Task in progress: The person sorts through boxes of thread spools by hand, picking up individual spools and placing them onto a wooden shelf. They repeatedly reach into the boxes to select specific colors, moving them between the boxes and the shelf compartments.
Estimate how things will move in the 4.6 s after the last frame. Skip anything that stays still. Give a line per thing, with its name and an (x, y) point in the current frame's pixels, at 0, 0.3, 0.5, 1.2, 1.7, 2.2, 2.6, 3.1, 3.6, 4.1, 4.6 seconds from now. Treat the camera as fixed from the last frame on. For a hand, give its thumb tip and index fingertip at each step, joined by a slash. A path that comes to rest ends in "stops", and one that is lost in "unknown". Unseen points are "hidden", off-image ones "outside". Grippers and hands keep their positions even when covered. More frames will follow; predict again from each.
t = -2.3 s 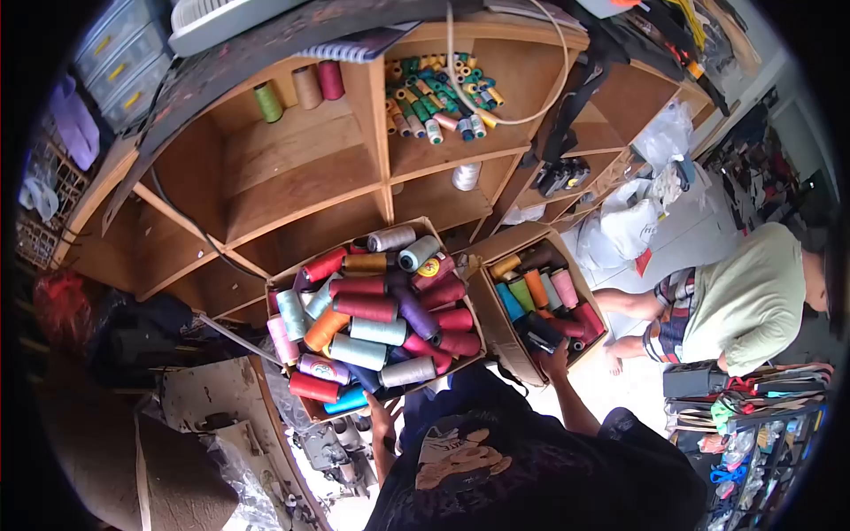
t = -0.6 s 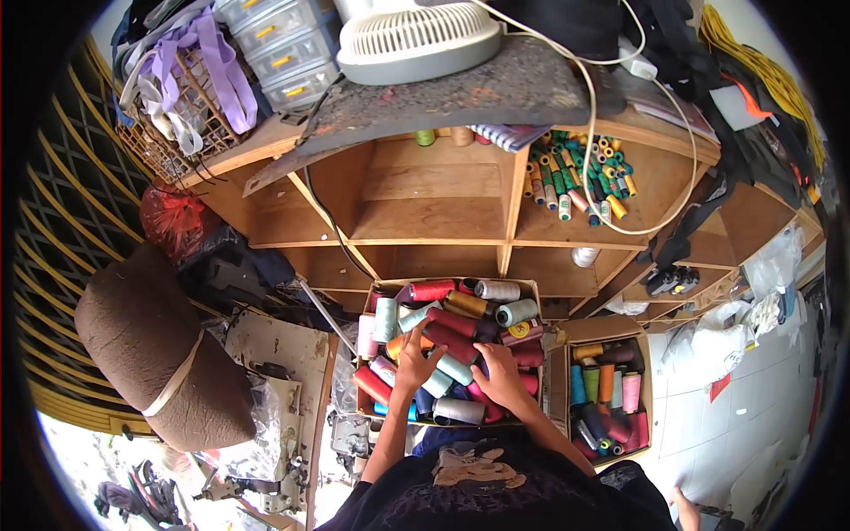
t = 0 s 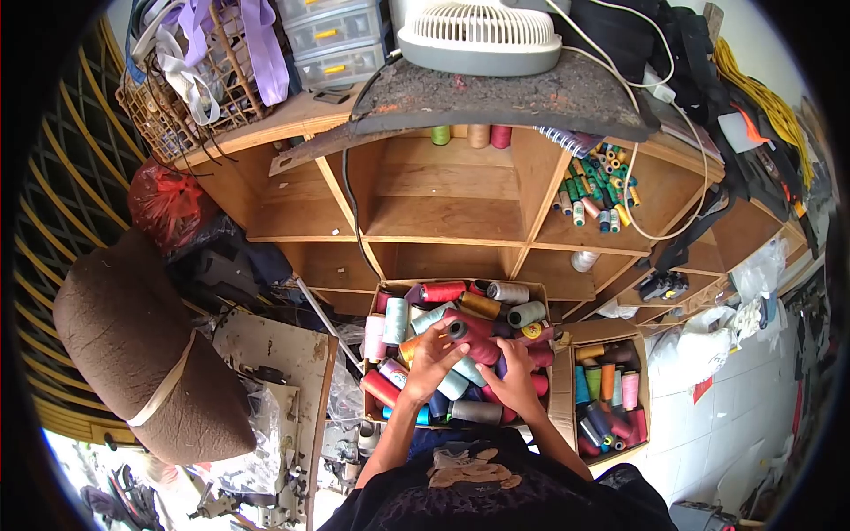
maroon thread spool: (471, 340) (471, 319) (478, 314) (483, 190) (478, 191) (479, 194) (479, 189) (478, 196) (478, 196) (478, 196) (480, 186)
left hand: (467, 348)/(459, 323) (473, 341)/(467, 313) (478, 337)/(474, 308) unknown
right hand: (479, 368)/(495, 339) (466, 352)/(483, 325) (464, 339)/(479, 309) (470, 198)/(493, 190) stops

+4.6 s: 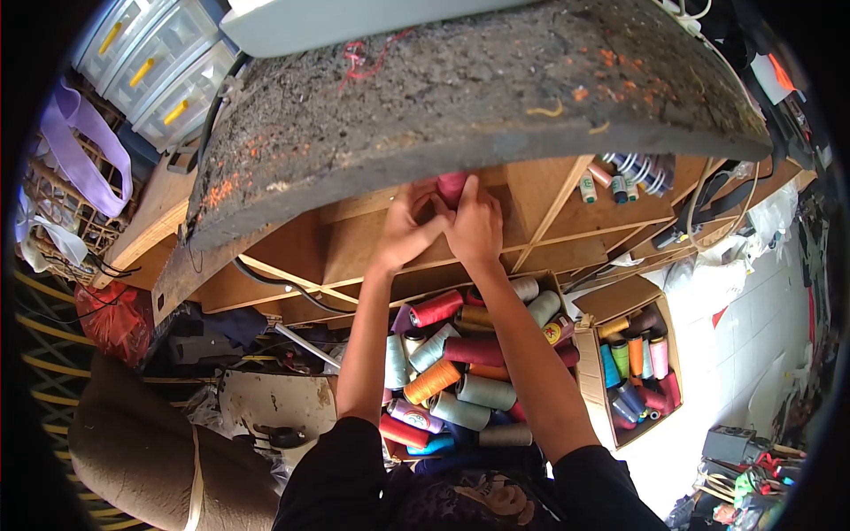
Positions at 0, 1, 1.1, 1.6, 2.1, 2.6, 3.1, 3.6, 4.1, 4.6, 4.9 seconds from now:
maroon thread spool: (452, 186) hidden hidden hidden (440, 103) stops
left hand: (447, 210)/(439, 172) (428, 129)/(413, 119) (429, 129)/(413, 119) (432, 133)/(414, 118) (443, 263)/(419, 228) (445, 283)/(427, 222) (433, 282)/(423, 219) (430, 281)/(422, 219) (430, 280)/(420, 222) (439, 283)/(429, 223) (438, 285)/(427, 223)
right hand: (440, 198)/(464, 186) (434, 203)/(469, 170) (434, 204)/(468, 170) (434, 201)/(468, 168) (441, 204)/(465, 175) (635, 363)/(640, 353) (640, 386)/(649, 382) (656, 403)/(671, 397) (672, 417)/(688, 411) (663, 409)/(684, 404) (661, 409)/(675, 399)

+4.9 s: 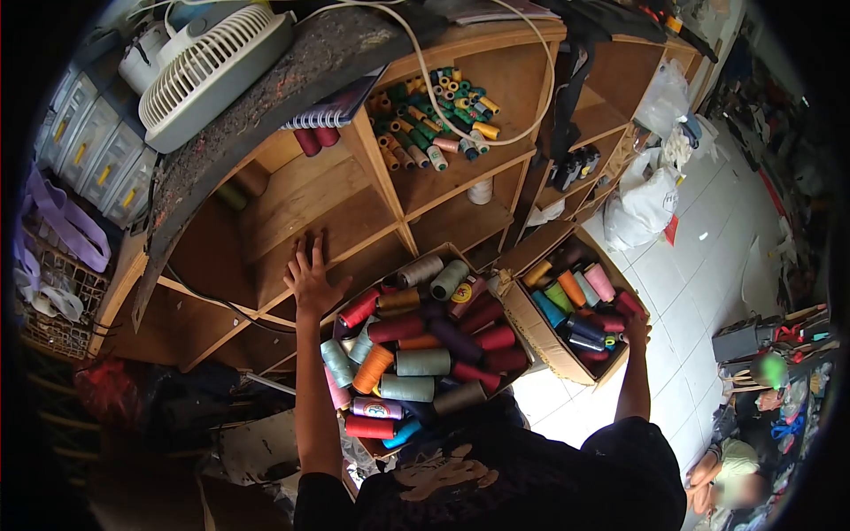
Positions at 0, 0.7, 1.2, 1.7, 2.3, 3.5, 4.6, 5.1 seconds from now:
maroon thread spool: (505, 361) (509, 360) (443, 330) (414, 347) (402, 354) (404, 375) (385, 356) (305, 190)
left hand: (345, 282)/(317, 235) (346, 279)/(316, 235) (361, 289)/(331, 250) (430, 367)/(402, 337) (423, 366)/(391, 339) (422, 382)/(393, 355) (405, 362)/(393, 346) (326, 200)/(299, 188)
right hand: (626, 328)/(638, 314) (507, 372)/(504, 343) (455, 331)/(449, 300) (420, 333)/(408, 315) (395, 331)/(387, 310) (413, 379)/(400, 346) (403, 340)/(393, 296) (338, 230)/(335, 214)

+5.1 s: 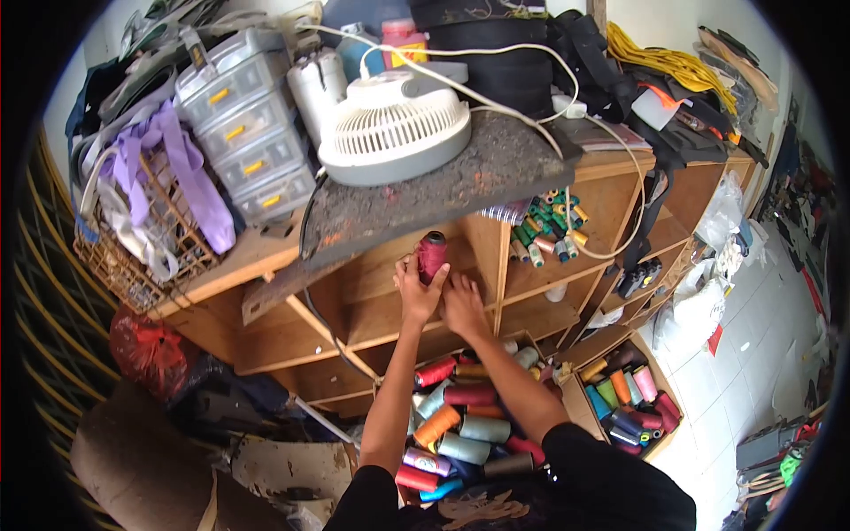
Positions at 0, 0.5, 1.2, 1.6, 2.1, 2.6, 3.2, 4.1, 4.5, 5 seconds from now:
maroon thread spool: (432, 256) hidden hidden (448, 220) stops
maroon thread spool: (469, 394) (469, 394) (469, 394) (469, 394) (460, 396) (461, 372) (438, 365) (430, 383) (441, 392) (430, 338)
left hand: (446, 270)/(422, 253) (455, 220)/(440, 211) (449, 224)/(435, 216) (415, 300)/(400, 289) (459, 410)/(450, 384) (465, 379)/(458, 357) (446, 378)/(439, 353) (432, 387)/(424, 361) (442, 395)/(436, 370) (443, 352)/(425, 325)
right hand: (444, 298)/(444, 283) (438, 298)/(443, 283) (437, 297)/(444, 283) (436, 303)/(441, 289) (464, 390)/(455, 377) (462, 392)/(468, 358) (445, 402)/(455, 358) (437, 421)/(445, 363) (447, 425)/(456, 379) (442, 374)/(446, 324)

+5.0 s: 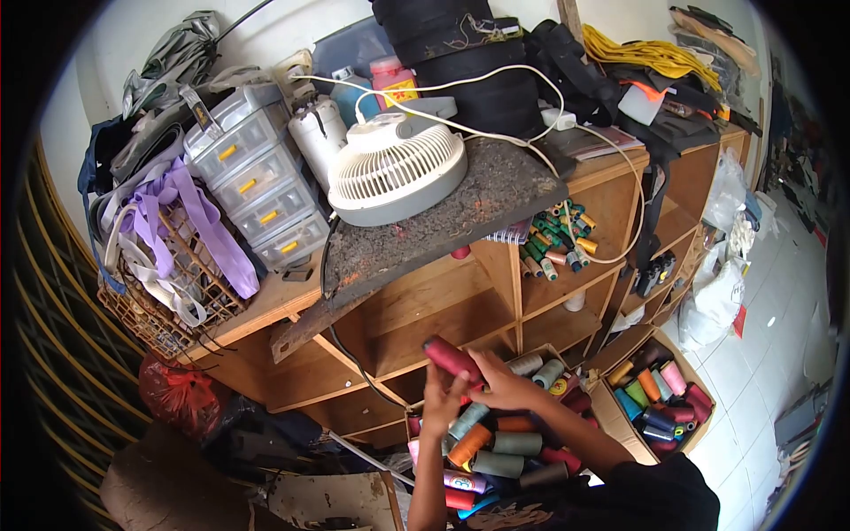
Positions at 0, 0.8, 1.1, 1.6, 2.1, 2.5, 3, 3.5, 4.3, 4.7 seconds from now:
maroon thread spool: (453, 361) hidden hidden (442, 252) stops
maroon thread spool: (572, 406) (572, 406) (572, 406) (572, 406) (572, 406) (572, 406) (566, 412) (586, 401) (477, 406) (438, 294)
left hand: (467, 373)/(448, 349) (443, 260)/(427, 248) (444, 260)/(430, 249) (441, 269)/(415, 254) (467, 413)/(462, 409) (459, 456)/(445, 440) (465, 452)/(454, 438) (459, 451)/(450, 440) (489, 418)/(483, 404) (453, 307)/(439, 293)
right hand: (468, 394)/(468, 346) (461, 329)/(467, 312) (463, 330)/(467, 312) (462, 329)/(468, 312) (461, 331)/(468, 314) (539, 376)/(533, 366) (576, 421)/(574, 401) (584, 416)/(593, 393) (492, 434)/(488, 398) (477, 371)/(469, 322)

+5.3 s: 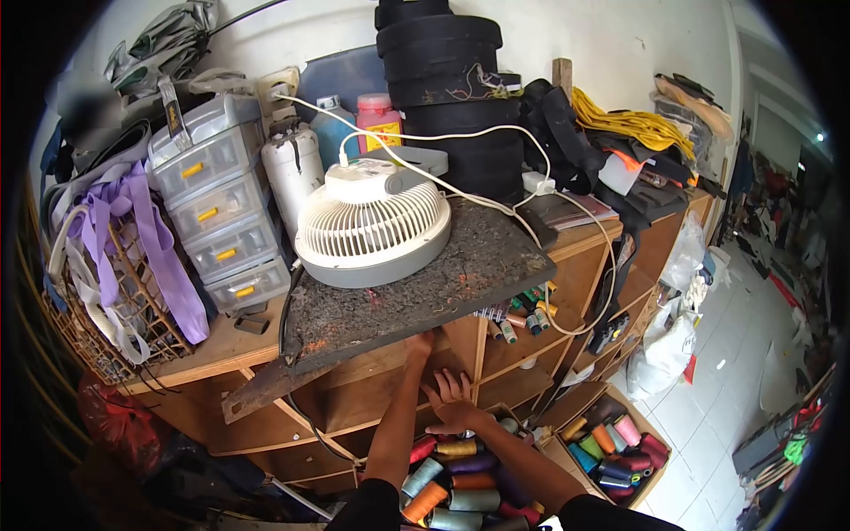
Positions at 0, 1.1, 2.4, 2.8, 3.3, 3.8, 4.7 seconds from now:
left hand: (432, 320)/(420, 310) (436, 323)/(415, 312) (420, 526)/(403, 512) (418, 529)/(403, 516) outside/(415, 515) (461, 518)/(448, 497) (520, 461)/(515, 433)
right hand: (428, 431)/(424, 383) (428, 431)/(424, 384) (478, 479)/(474, 452) (547, 482)/(548, 463) (549, 485)/(547, 471) (527, 466)/(528, 443) (537, 476)/(539, 460)

